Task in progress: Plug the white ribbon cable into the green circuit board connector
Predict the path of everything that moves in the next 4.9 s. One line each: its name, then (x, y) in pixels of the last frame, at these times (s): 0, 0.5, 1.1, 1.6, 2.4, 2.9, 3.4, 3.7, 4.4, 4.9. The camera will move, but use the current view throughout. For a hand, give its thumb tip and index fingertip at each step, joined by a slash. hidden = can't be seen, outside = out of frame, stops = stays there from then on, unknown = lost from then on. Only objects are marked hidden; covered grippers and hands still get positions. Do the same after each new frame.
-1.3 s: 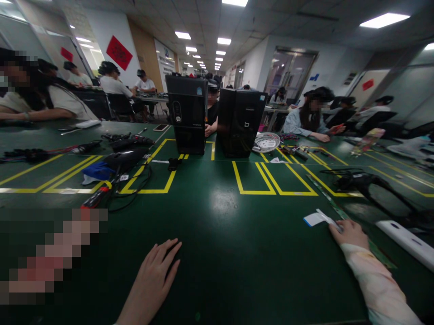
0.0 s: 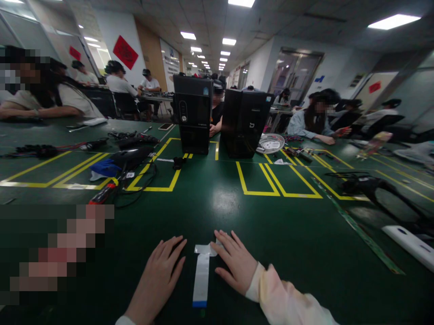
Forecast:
white ribbon cable: (203, 259) (222, 244) stops
long green circuit board: (348, 218) (348, 218) (346, 219) (334, 221) (312, 212) (302, 208) (254, 204) (228, 206) (205, 210) (206, 210)
left hand: (182, 259)/(187, 240) (182, 259)/(187, 240) (182, 259)/(186, 240) (182, 259)/(187, 240) (220, 266)/(225, 248) stops
right hand: (218, 271)/(210, 244) (283, 218)/(286, 207) (342, 226)/(356, 233) (346, 246)/(353, 240) unknown

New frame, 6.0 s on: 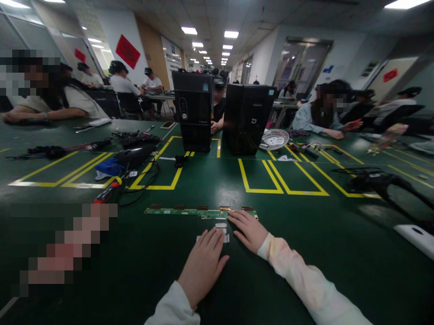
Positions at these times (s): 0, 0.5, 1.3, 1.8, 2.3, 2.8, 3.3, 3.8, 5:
white ribbon cable: (223, 233) (224, 230) (224, 230) (224, 230) (224, 230) (224, 230) (224, 230) (223, 230) (205, 242)
left hand: (227, 255)/(226, 235) (227, 252)/(227, 232) (226, 250)/(227, 230) (225, 250)/(226, 229) (222, 247)/(226, 227) (221, 245)/(226, 227) (228, 248)/(226, 226) (232, 247)/(226, 226) (165, 260)/(165, 241)
right hand: (235, 232)/(227, 218) (234, 232)/(226, 218) (234, 233)/(226, 218) (235, 233)/(227, 219) (234, 233)/(226, 218) (234, 233)/(226, 219) (235, 234)/(227, 219) (234, 234)/(226, 219) (228, 237)/(219, 225)

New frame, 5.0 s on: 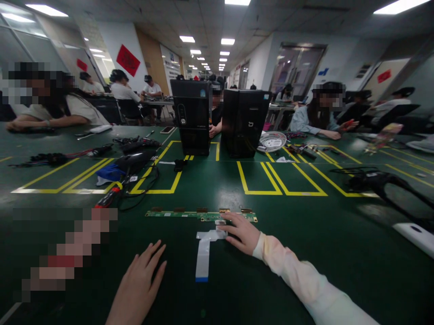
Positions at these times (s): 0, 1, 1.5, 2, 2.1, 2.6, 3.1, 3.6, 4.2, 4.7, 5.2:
white ribbon cable: (205, 245) (257, 246) (313, 251) (340, 230) (339, 223) (323, 202) (323, 201) (325, 208) (326, 207) (285, 211) (221, 247)
long green circuit board: (201, 215) (259, 220) (325, 235) (363, 229) (363, 225) (339, 204) (340, 201) (344, 204) stops
left hand: (166, 264)/(165, 244) (168, 253)/(167, 235) stops
right hand: (227, 239)/(218, 228) (278, 256)/(269, 236) (336, 270)/(329, 247) (358, 245)/(365, 238) (355, 239)/(363, 234) (335, 211)/(342, 210) (334, 208)/(339, 211) (336, 210)/(342, 214) (336, 214)/(339, 213) (294, 218)/(290, 209) (236, 253)/(226, 241)

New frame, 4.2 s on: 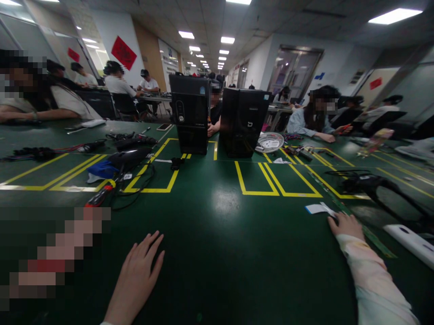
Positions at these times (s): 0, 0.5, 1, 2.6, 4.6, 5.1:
white ribbon cable: (321, 209) (281, 211) (217, 247) (197, 267) stops
long green circuit board: (340, 207) (340, 207) (340, 207) (347, 213) (325, 216) (327, 220)
right hand: (330, 216)/(333, 214) (291, 218)/(286, 210) (233, 254)/(223, 242) (352, 231)/(371, 241) (369, 232)/(362, 228) (379, 241)/(393, 246)

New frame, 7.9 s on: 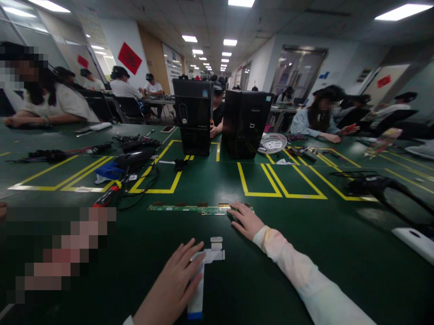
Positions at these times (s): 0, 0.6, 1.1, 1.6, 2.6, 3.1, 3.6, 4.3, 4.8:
white ribbon cable: (203, 262) (220, 239) (221, 238) (221, 236) (222, 235) (223, 235) (207, 247) (207, 247) (198, 253)
long green circuit board: (201, 209) (201, 212) (199, 220) stops
left hand: (197, 274)/(206, 251) (223, 264)/(226, 241) (223, 260)/(227, 241) (223, 259)/(226, 239) (223, 258)/(225, 237) (222, 259)/(226, 236) (215, 245)/(219, 229) (170, 262)/(171, 243) unknown
right hand: (233, 223)/(227, 211) (233, 228)/(226, 217) (235, 239)/(227, 226) (236, 238)/(227, 227) (236, 238)/(227, 227) (236, 239)/(227, 227) (239, 236)/(231, 223) (232, 246)/(229, 226) (229, 245)/(226, 225)

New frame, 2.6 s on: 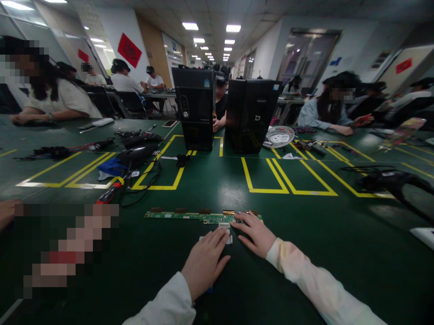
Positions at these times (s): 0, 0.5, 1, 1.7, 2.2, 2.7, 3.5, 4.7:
white ribbon cable: (227, 236) (228, 237) (211, 252) (211, 252) (201, 258) (224, 261) (306, 244) (339, 210)
long green circuit board: (203, 218) (203, 218) (203, 218) (203, 218) (202, 217) (223, 219) (309, 219) (357, 212)
left hand: (227, 256)/(230, 235) (227, 258)/(231, 234) (219, 244)/(223, 227) (174, 259)/(174, 241) unknown
right hand: (240, 236)/(232, 225) (241, 236)/(232, 225) (244, 234)/(236, 221) (237, 244)/(234, 223) (233, 243)/(231, 223) (260, 250)/(255, 230) (346, 265)/(344, 246) (356, 225)/(364, 224)

